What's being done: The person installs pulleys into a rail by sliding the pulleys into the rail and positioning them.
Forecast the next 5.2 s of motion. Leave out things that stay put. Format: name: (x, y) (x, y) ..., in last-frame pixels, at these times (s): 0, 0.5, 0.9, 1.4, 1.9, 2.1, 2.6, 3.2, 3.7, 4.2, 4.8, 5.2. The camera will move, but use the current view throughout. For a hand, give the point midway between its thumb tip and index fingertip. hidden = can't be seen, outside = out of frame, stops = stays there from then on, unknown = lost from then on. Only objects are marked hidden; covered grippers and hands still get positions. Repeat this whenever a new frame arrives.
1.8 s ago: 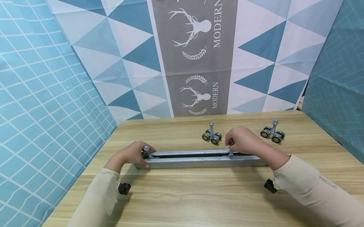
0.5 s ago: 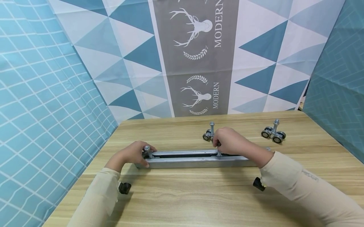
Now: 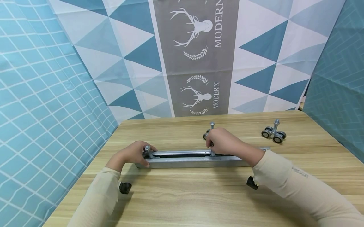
four-wheel metal pulley with bolt: (213, 154) (207, 154) (203, 154) (198, 154) (194, 154) (191, 154) (185, 155) stops
right hand: (209, 149) (204, 149) (200, 149) (193, 149) (188, 149) (186, 150) (181, 149) (177, 150) (176, 149) (178, 144) (196, 126) (202, 123)

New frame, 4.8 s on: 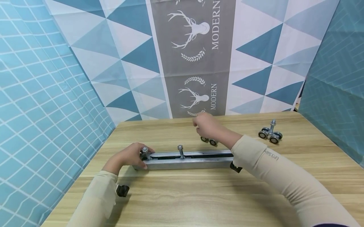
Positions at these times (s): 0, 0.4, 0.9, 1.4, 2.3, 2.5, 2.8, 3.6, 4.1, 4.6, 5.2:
four-wheel metal pulley with bolt: (209, 139) (209, 139) (209, 139) (210, 136) (214, 137) (217, 136) (224, 135) (243, 135) (255, 137) (271, 140) (286, 147)
right hand: (194, 128) (200, 124) (205, 125) (209, 126) (214, 129) (218, 128) (223, 126) (240, 126) (253, 126) (270, 129) (285, 136)

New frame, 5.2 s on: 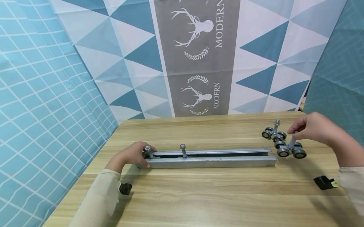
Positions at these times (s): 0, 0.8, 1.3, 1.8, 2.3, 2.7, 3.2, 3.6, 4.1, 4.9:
four-wheel metal pulley with bolt: (291, 148) (286, 155) (283, 156) (280, 154) (274, 153) (271, 153) (270, 153) (269, 153) (264, 152) (255, 152)
right hand: (290, 136) (285, 146) (282, 146) (278, 147) (273, 147) (269, 148) (269, 148) (268, 148) (263, 148) (253, 149)

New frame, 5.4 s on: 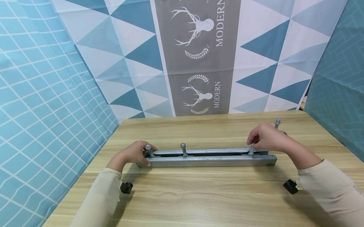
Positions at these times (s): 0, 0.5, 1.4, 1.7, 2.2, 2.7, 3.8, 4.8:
four-wheel metal pulley with bolt: (251, 151) (247, 151) (240, 152) (237, 152) (233, 152) (228, 152) (222, 152) (222, 152)
right hand: (249, 147) (246, 148) (238, 148) (235, 148) (230, 148) (224, 149) (218, 149) (219, 144)

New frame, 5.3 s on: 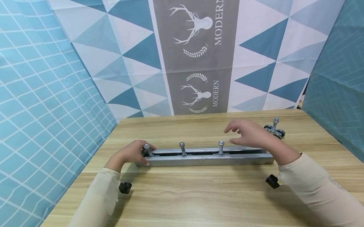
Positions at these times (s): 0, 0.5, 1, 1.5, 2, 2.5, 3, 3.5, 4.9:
four-wheel metal pulley with bolt: (274, 130) (274, 130) (274, 130) (274, 130) (274, 130) (276, 131) (276, 130) (276, 132) (285, 148)
right hand: (225, 138) (238, 132) (249, 127) (257, 122) (270, 118) (271, 122) (274, 125) (276, 127) (283, 141)

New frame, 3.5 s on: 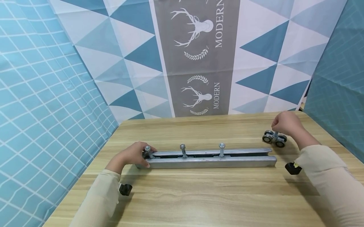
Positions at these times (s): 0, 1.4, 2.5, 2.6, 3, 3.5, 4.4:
four-wheel metal pulley with bolt: (275, 137) (283, 153) (278, 160) (277, 160) (274, 160) (267, 158) (262, 158)
right hand: (277, 129) (285, 144) (278, 151) unknown

